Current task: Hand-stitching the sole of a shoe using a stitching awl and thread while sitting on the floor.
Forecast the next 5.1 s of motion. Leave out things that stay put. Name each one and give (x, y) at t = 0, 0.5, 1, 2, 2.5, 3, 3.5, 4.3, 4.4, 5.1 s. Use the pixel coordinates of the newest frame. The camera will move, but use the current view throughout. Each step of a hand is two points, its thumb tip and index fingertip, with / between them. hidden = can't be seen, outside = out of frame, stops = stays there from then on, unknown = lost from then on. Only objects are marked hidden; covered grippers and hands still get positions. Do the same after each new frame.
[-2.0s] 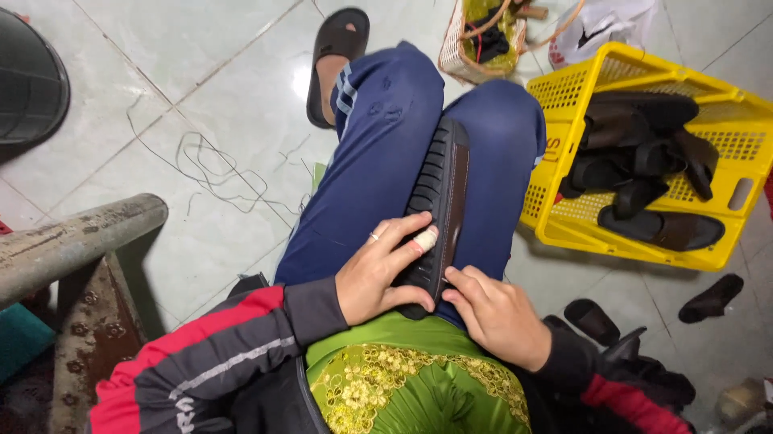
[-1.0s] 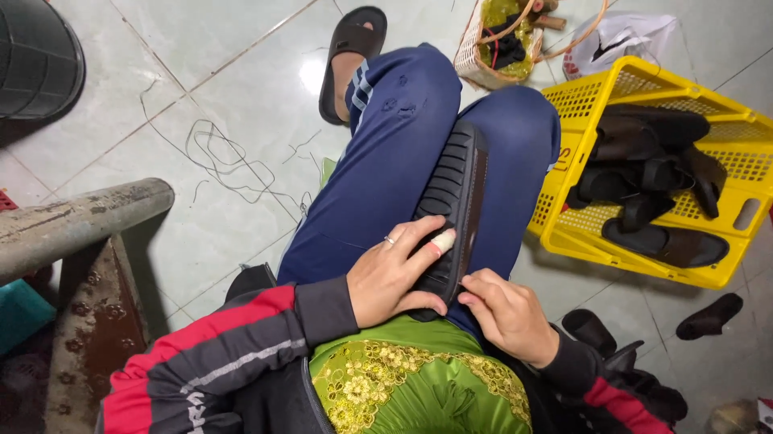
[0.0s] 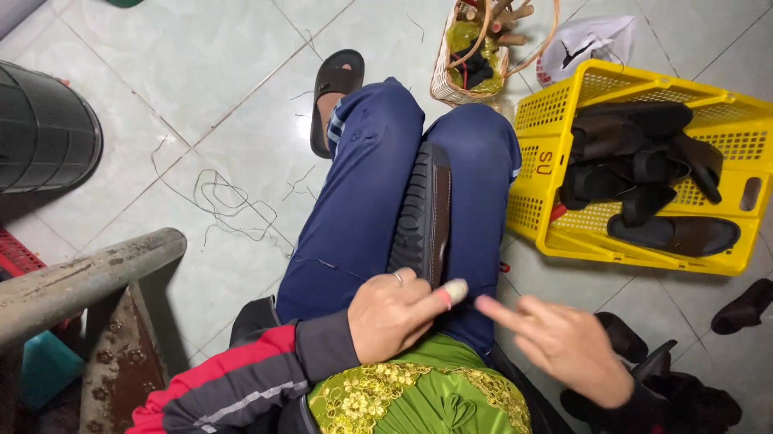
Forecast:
brown sandal with black ribbed sole: (423, 223) (431, 222) (428, 226) (430, 231) (430, 231) (433, 222) (431, 229) (438, 230) (433, 232) (431, 232)
wooden-handled stitching awl: (519, 322) (528, 331) (468, 302) (492, 337) (487, 298) (469, 293) (480, 298) (473, 300) (461, 298) (465, 298)
long dark stitching thread: (232, 207) (252, 196) (253, 196) (254, 189) (238, 184) (244, 191) stops
left hand: (435, 313)/(455, 283) (428, 317)/(431, 313) (423, 319)/(428, 314) (425, 247)/(450, 269) (334, 200)/(335, 188) (434, 314)/(422, 227) (430, 314)/(426, 237) (435, 319)/(431, 242) (433, 318)/(430, 241) (416, 298)/(423, 290)
right hand: (517, 335)/(481, 301) (525, 334)/(514, 327) (468, 307)/(460, 290) (467, 343)/(456, 333) (475, 315)/(467, 287) (468, 303)/(445, 276) (480, 313)/(448, 280) (472, 315)/(446, 287) (454, 309)/(442, 286) (452, 307)/(455, 282)

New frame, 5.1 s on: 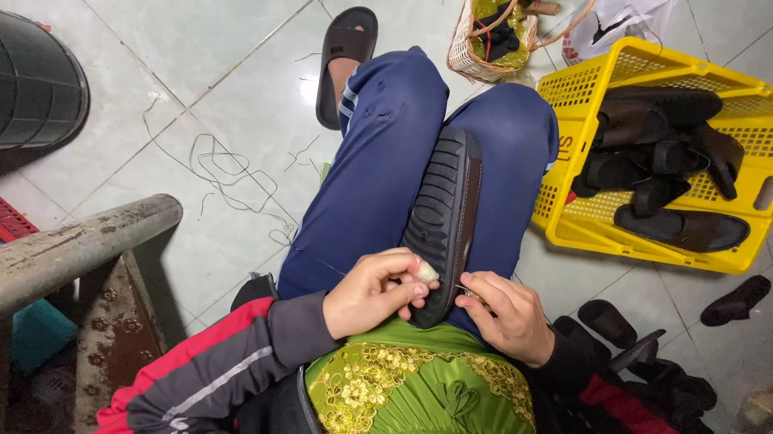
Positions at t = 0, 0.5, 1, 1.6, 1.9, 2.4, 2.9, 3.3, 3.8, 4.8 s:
wooden-handled stitching awl: (475, 294) (509, 296) (521, 311) (493, 323) (660, 301) (574, 325) (556, 318) (494, 322) (484, 309) (491, 298)
long dark stitching thread: (232, 177) (242, 183) (261, 184) (260, 179) (244, 169) (245, 148) (252, 165) (243, 172) (247, 161) (228, 177)
left hand: (424, 293)/(432, 285) (430, 291)/(436, 266) (459, 317)/(468, 290) (448, 311)/(445, 309) (428, 296)/(415, 252) (416, 274)/(424, 297) (408, 270)/(422, 298) (415, 246)/(440, 270) (389, 208)/(414, 175) (443, 323)/(436, 226)
right hand: (461, 301)/(465, 277) (514, 302)/(476, 271) (505, 318)/(501, 296) (486, 325)/(477, 321) (682, 301)/(672, 252) (537, 340)/(529, 323) (532, 327)/(541, 295) (473, 322)/(464, 297) (477, 311)/(468, 284) (486, 307)/(453, 273)

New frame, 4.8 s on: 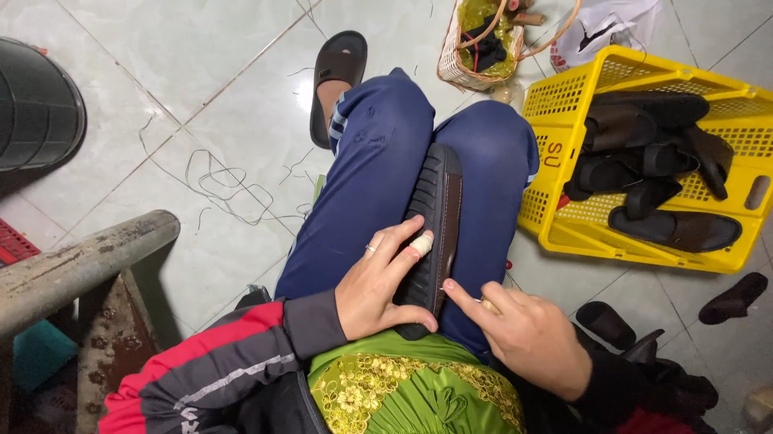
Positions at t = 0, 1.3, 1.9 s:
wooden-handled stitching awl: (486, 305) (503, 318) (644, 312)
long dark stitching thread: (227, 189) (244, 186) (262, 190)
left hand: (438, 331)/(431, 235) (444, 305)/(466, 285) (432, 310)/(424, 272)
right hand: (481, 314)/(448, 281) (511, 331)/(477, 302) (656, 308)/(647, 259)

